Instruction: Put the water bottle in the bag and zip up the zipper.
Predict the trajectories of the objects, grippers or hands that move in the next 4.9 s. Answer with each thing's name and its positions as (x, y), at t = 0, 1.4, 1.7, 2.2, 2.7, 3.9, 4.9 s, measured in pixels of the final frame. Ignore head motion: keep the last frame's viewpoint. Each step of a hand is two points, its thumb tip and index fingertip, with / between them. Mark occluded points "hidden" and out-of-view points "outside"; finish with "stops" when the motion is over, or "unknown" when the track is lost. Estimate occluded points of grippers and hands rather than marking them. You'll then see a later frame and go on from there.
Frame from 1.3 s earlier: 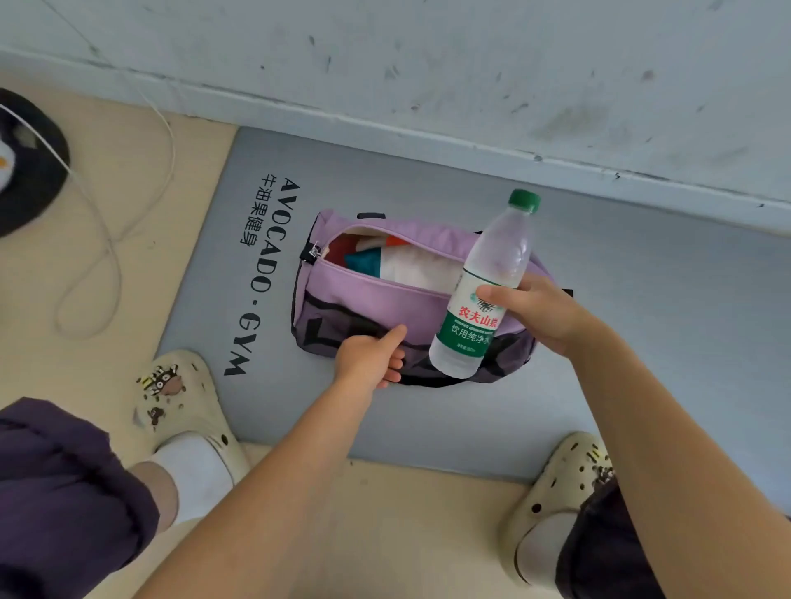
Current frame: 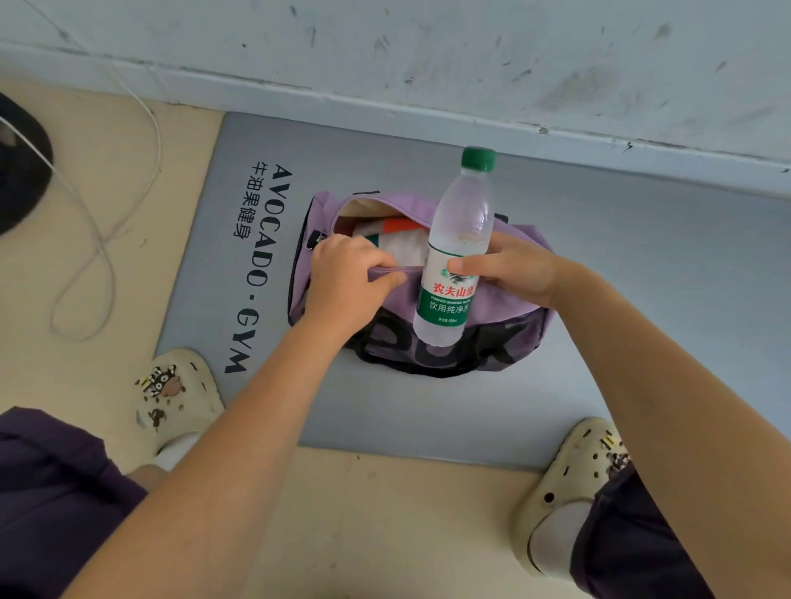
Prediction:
clear water bottle with green cap: (455, 251) (437, 307) (430, 322) (428, 327) (418, 325) stops
purple duffel bag: (418, 284) (421, 272) (422, 276) (421, 283) (399, 282) (388, 279) (404, 284)
left hand: (402, 269)/(394, 267) (414, 320)/(424, 338) (415, 328)/(424, 346) (333, 236)/(326, 236) (315, 235)/(318, 242) (313, 245)/(310, 241) (450, 255)/(438, 232)
right hand: (446, 267)/(433, 251) (429, 329)/(442, 319) (416, 296)/(426, 279) (418, 284)/(434, 279) (347, 252)/(332, 239) (310, 235)/(320, 248) (466, 255)/(482, 272)

